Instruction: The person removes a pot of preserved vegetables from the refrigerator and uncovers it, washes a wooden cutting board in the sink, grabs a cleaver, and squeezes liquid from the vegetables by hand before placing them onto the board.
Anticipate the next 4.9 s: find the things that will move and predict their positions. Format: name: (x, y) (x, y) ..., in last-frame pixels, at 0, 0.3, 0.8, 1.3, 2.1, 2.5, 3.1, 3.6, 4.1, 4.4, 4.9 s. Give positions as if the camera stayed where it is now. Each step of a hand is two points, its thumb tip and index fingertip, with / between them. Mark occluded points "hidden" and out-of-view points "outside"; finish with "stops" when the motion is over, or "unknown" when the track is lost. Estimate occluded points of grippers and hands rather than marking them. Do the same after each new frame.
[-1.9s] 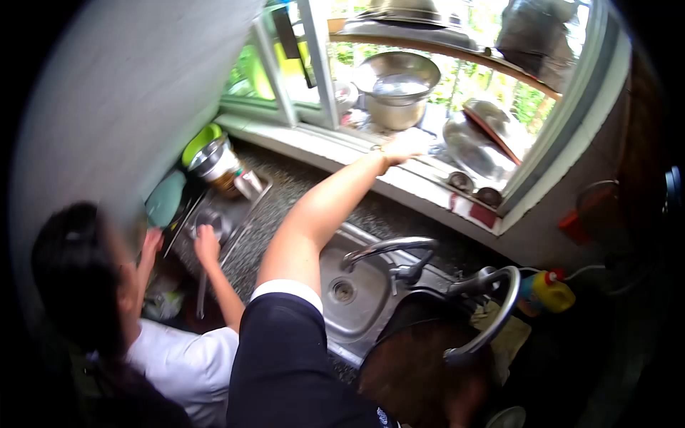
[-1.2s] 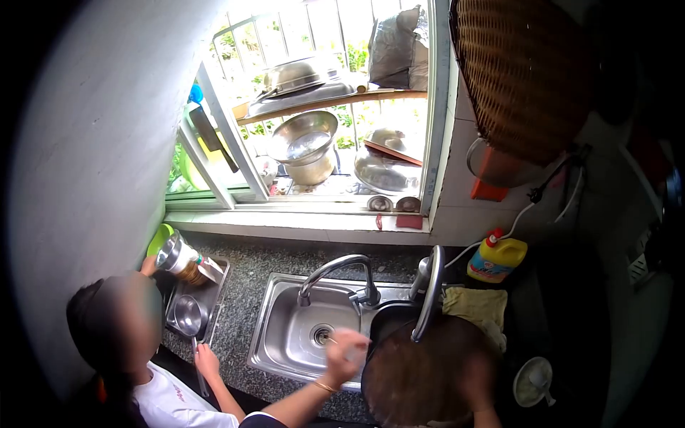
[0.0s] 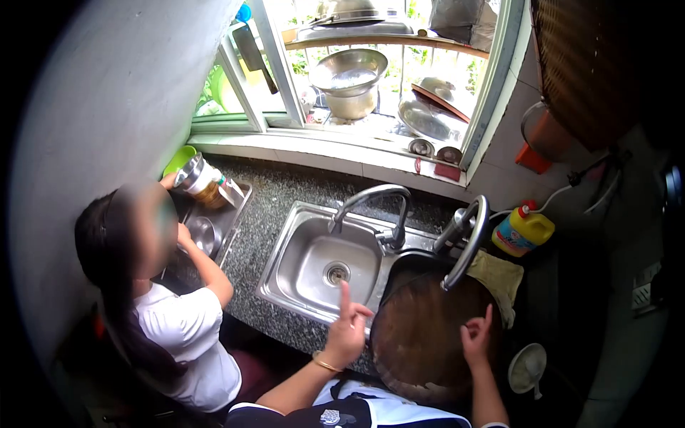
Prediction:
left hand: (360, 317)/(339, 283) (367, 369)/(308, 362) outside outside outside outside unknown
right hand: (462, 330)/(488, 307) (454, 330)/(517, 306) (425, 364)/(476, 320) outside outside outside unknown

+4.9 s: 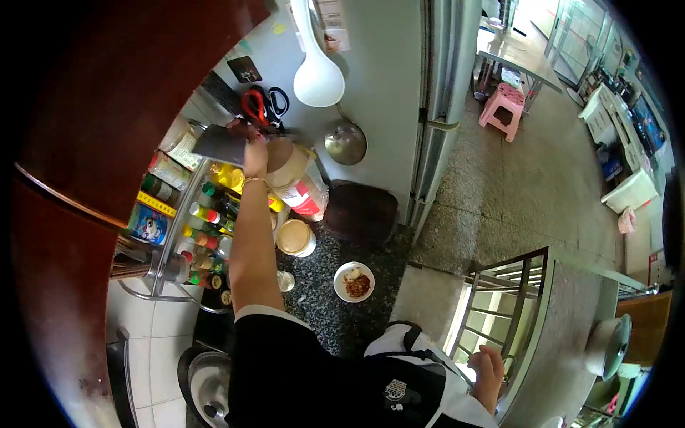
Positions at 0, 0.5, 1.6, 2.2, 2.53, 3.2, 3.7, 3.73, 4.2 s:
cleaver with wooden handle: (225, 143) (356, 264) outside outside outside outside outside outside outside
left hand: (254, 132)/(248, 130) (365, 197)/(363, 190) unknown
right hand: (486, 356)/(481, 350) (477, 352)/(475, 342) outside outside outside outside outside outside outside

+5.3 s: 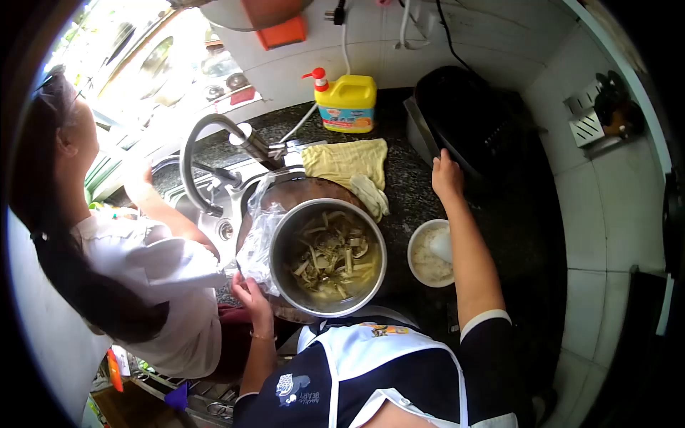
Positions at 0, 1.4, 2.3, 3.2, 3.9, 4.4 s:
open steel pot: (327, 258) (418, 193) stops
clear plastic bag: (259, 244) (294, 195) (356, 121) (360, 152) stops
cleaver with wooden handle: hidden (477, 259) (446, 277) (454, 263) hidden hidden
white bowl of rice: (433, 254) (495, 249) stops
left hand: (249, 279)/(242, 274) (379, 198)/(384, 185) (333, 154)/(335, 140) (328, 261)/(329, 252) (294, 253)/(291, 247) (236, 241)/(236, 252)
right hand: (436, 160)/(442, 154) (470, 278)/(474, 275) (445, 295)/(450, 284) (455, 254)/(463, 247) (410, 220)/(406, 183) (404, 217)/(408, 182)

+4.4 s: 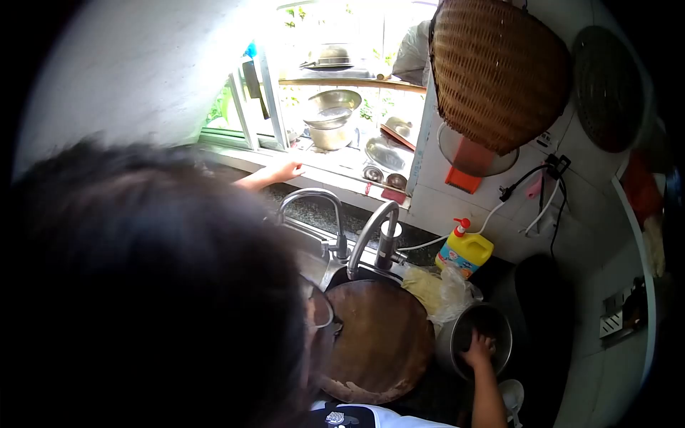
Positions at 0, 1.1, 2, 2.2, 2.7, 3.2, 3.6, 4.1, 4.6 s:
large bunch of pickled greens: hidden (481, 338) (483, 342) (491, 340) (495, 338) (501, 337) stops
left hand: (326, 300)/(313, 306) (371, 370)/(367, 349) (399, 374)/(404, 359) (464, 352)/(473, 328) (482, 342)/(489, 332) (499, 332)/(498, 302) (499, 355)/(505, 343) (494, 356)/(494, 349) (497, 353)/(496, 347)
right hand: (459, 354)/(475, 330) (493, 342)/(498, 328) (488, 343)/(493, 330) (497, 337)/(502, 327) (491, 341)/(501, 322) (504, 330)/(511, 316) (502, 328)/(510, 320) (498, 330)/(507, 326) (497, 330)/(506, 326)

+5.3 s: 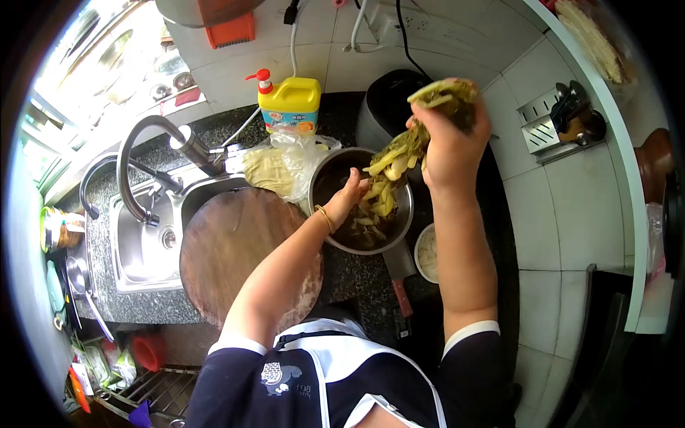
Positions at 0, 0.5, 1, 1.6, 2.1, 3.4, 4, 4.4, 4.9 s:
large bunch of pickled greens: (405, 150) (391, 170) (378, 190) (386, 184) (267, 242) (234, 269) stops
small bunch of pickled greens: hidden hidden hidden hidden (335, 226) (344, 202) (366, 202) (359, 196) (350, 191)
left hand: (358, 169)/(384, 180) (349, 163)/(378, 159) (358, 171)/(383, 178) (369, 176)/(385, 182) (240, 236)/(242, 235) (335, 221)/(334, 189) (351, 205)/(354, 196) (361, 192)/(358, 179) (359, 199)/(355, 182)
right hand: (415, 103)/(434, 94) (398, 133)/(414, 126) (370, 188)/(380, 176) (379, 180)/(388, 170) (290, 210)/(284, 212) (362, 201)/(366, 183) (353, 227)/(357, 188) (377, 189)/(378, 175) (373, 174)/(365, 164)

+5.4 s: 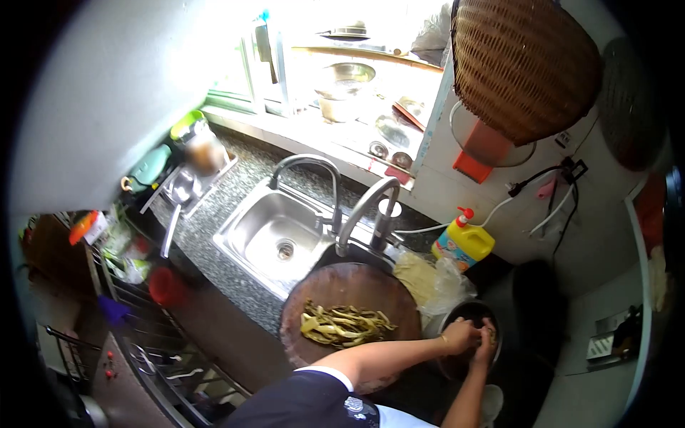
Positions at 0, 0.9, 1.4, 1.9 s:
small bunch of pickled greens: (477, 335) (490, 332) (499, 334) (504, 336)
left hand: (475, 344)/(477, 338) (476, 355)/(486, 332) (483, 355)/(496, 338) (490, 356)/(494, 345)
right hand: (486, 329)/(486, 322) (484, 326)/(487, 328) (502, 325)/(507, 322) (500, 321)/(505, 327)

